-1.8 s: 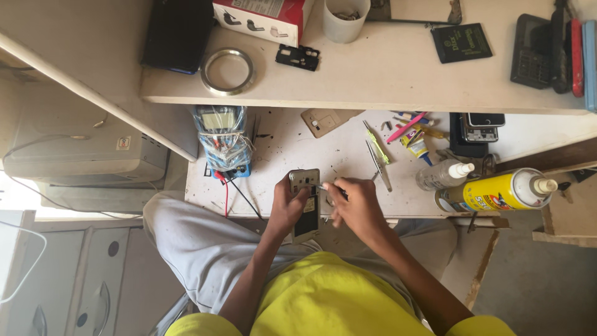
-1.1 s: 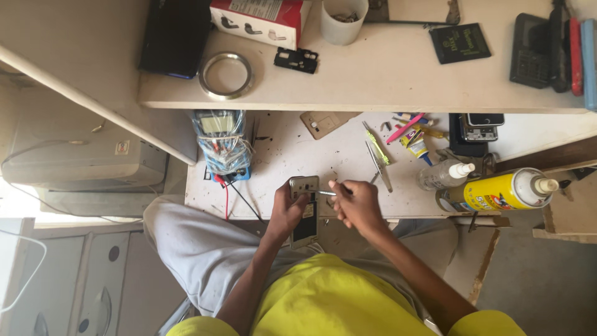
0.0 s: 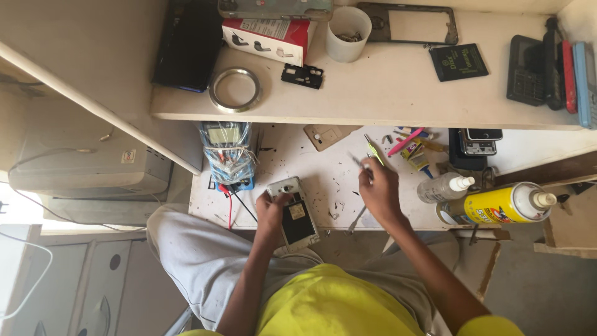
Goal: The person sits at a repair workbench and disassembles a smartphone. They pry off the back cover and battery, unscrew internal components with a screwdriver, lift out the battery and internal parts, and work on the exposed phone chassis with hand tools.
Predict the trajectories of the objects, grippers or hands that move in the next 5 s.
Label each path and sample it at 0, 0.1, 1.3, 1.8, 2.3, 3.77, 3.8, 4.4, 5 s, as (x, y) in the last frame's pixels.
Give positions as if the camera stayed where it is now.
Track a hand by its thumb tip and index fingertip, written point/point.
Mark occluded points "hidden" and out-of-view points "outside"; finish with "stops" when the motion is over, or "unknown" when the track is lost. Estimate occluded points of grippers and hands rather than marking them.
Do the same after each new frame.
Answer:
gold smartphone body: (294, 215) (296, 214) (300, 207) (316, 221) (320, 220) (324, 223) (324, 223) (322, 222) (330, 202)
gold phone back cover: (329, 135) (329, 135) (325, 218) (322, 223) (323, 223) (324, 223) (324, 223) (323, 222) (330, 202)
small silver screwdriver: (357, 161) (360, 159) (363, 175) stops
left hand: (291, 193)/(289, 190) (291, 191)/(291, 189) (297, 187)/(299, 182) (317, 195)/(324, 188) (318, 196)/(324, 189) (323, 194)/(330, 193) (323, 194)/(330, 193) (324, 197)/(327, 196) (323, 206)/(326, 203)
right hand: (361, 169)/(362, 164) (363, 164)/(363, 154) (345, 184)/(341, 183) (332, 191)/(334, 186) (338, 190)/(339, 191) (334, 188)/(336, 187) (334, 189)/(334, 189) (340, 189)/(336, 192) (347, 186)/(342, 187)

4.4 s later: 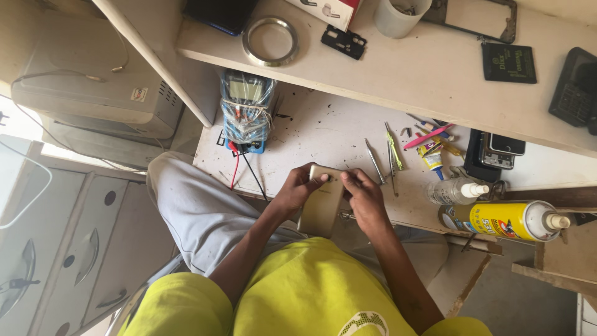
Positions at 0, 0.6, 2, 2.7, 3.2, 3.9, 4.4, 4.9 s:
gold smartphone body: (321, 201) (333, 183) (342, 163) (341, 167) (341, 170) hidden hidden hidden
gold phone back cover: (321, 201) (333, 183) (342, 163) (341, 167) (344, 169) hidden hidden hidden
left hand: (328, 176)/(330, 176) (325, 185)/(328, 183) (318, 189)/(319, 187) (315, 183)/(316, 185) (336, 203)/(330, 192) (288, 184)/(291, 190) (288, 189)/(290, 193) (289, 190)/(291, 193)
right hand: (345, 171)/(341, 174) (353, 170)/(348, 170) (341, 196)/(350, 172) (339, 197)/(341, 181) (337, 216)/(341, 184) outside unknown

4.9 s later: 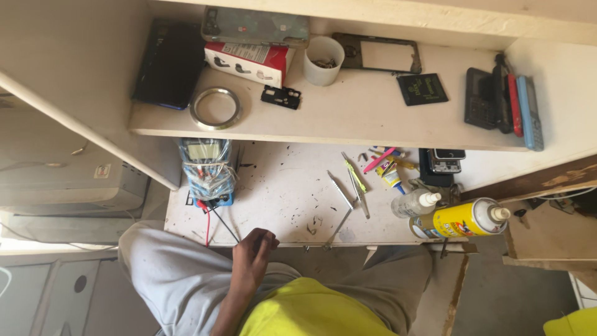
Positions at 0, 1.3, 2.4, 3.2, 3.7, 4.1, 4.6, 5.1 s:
black smartphone with cracked screen: hidden hidden hidden (327, 197) (321, 221) stops
black phone back cover: hidden hidden hidden (327, 197) (321, 221) stops
left hand: (268, 235)/(272, 238) (288, 245)/(285, 224) (287, 245)/(285, 223) (290, 212)/(294, 209) (301, 222)/(309, 220) (305, 227)/(310, 228) (312, 229)/(315, 225) (313, 230)/(309, 228)
right hand: (581, 106)/(579, 102) (570, 89)/(570, 87) (361, 123)/(366, 109) (340, 196)/(337, 192) (327, 221)/(326, 208) (312, 236)/(328, 203) (321, 235)/(322, 211) (321, 235)/(323, 207)

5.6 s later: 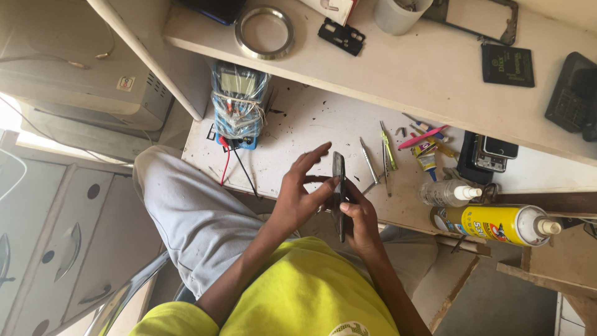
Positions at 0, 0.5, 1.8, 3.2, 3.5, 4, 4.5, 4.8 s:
black smartphone with cracked screen: (339, 196) (337, 199) (342, 196) (330, 205) (330, 221) (307, 187) (310, 189) (312, 189)
left hand: (334, 181)/(330, 148) (335, 183)/(336, 153) (338, 204)/(343, 166) (327, 177)/(321, 158) (326, 174)/(334, 183) (285, 149)/(302, 162) (288, 148)/(297, 164) (291, 146)/(299, 163)
right hand: (345, 207)/(335, 179) (341, 206)/(333, 179) (354, 191)/(344, 176) (345, 193)/(321, 192) (338, 202)/(322, 204) (321, 211)/(318, 204) (317, 219)/(322, 212) (319, 220)/(326, 215)

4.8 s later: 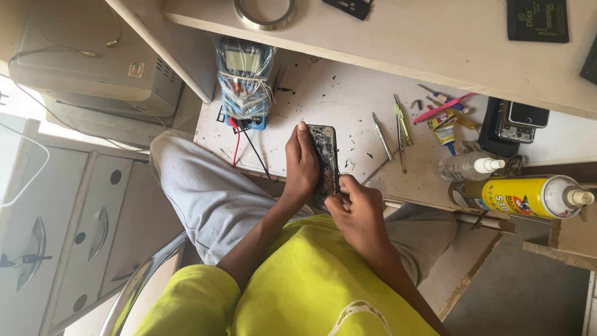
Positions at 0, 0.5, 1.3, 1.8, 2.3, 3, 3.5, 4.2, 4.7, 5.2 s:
black smartphone with cracked screen: (324, 168) (306, 155) (331, 141) (334, 134) (324, 139) (322, 151) (321, 150) (324, 154) (327, 159) (334, 166)
black phone back cover: hidden hidden hidden (342, 128) (328, 130) (360, 128) (372, 134) (354, 142) (340, 122) (340, 122)
left hand: (302, 125)/(310, 143) (277, 117)/(297, 135) (346, 141)/(319, 115) (347, 152)/(334, 124) (329, 152)/(336, 128) (334, 148)/(346, 151) (324, 141)/(342, 142) (317, 137)/(341, 142) (314, 138)/(348, 149) (314, 136)/(353, 151)
right hand: (332, 198)/(339, 194) (338, 199)/(335, 179) (351, 177)/(346, 162) (361, 170)/(363, 154) (345, 175)/(349, 147) (383, 164)/(388, 141) (414, 157)/(387, 153) (379, 149)/(362, 150) (369, 162)/(369, 147) (354, 161)/(358, 149)

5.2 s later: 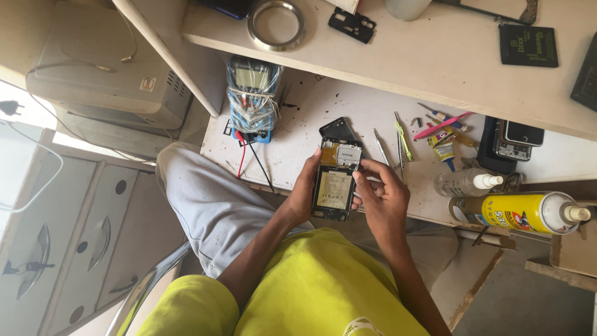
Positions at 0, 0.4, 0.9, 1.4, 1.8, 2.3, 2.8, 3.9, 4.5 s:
small silver screwdriver: (382, 148) (382, 148) (382, 148) (382, 148) (382, 148) (392, 149) stops
black smartphone with cracked screen: (336, 180) (336, 181) (335, 177) (336, 177) (332, 176) (324, 177) (322, 178) (327, 175) (328, 174)
flat metal pry tool: (385, 177) (385, 177) (385, 177) (385, 177) (385, 177) (385, 177) (380, 193) (391, 201) (392, 203)
left hand: (317, 151)/(354, 165) (317, 150)/(356, 167) (313, 148)/(350, 160) (313, 149)/(349, 160) (310, 149)/(349, 167) (309, 152)/(340, 172) (308, 152)/(339, 174) (313, 152)/(347, 169) (313, 152)/(346, 167)
right hand: (356, 175)/(360, 164) (356, 172)/(359, 166) (351, 179)/(360, 163) (352, 180)/(359, 171) (364, 180)/(366, 176) (390, 159)/(404, 153) (380, 177)/(388, 186) (379, 202)/(373, 198) (375, 201)/(369, 199)

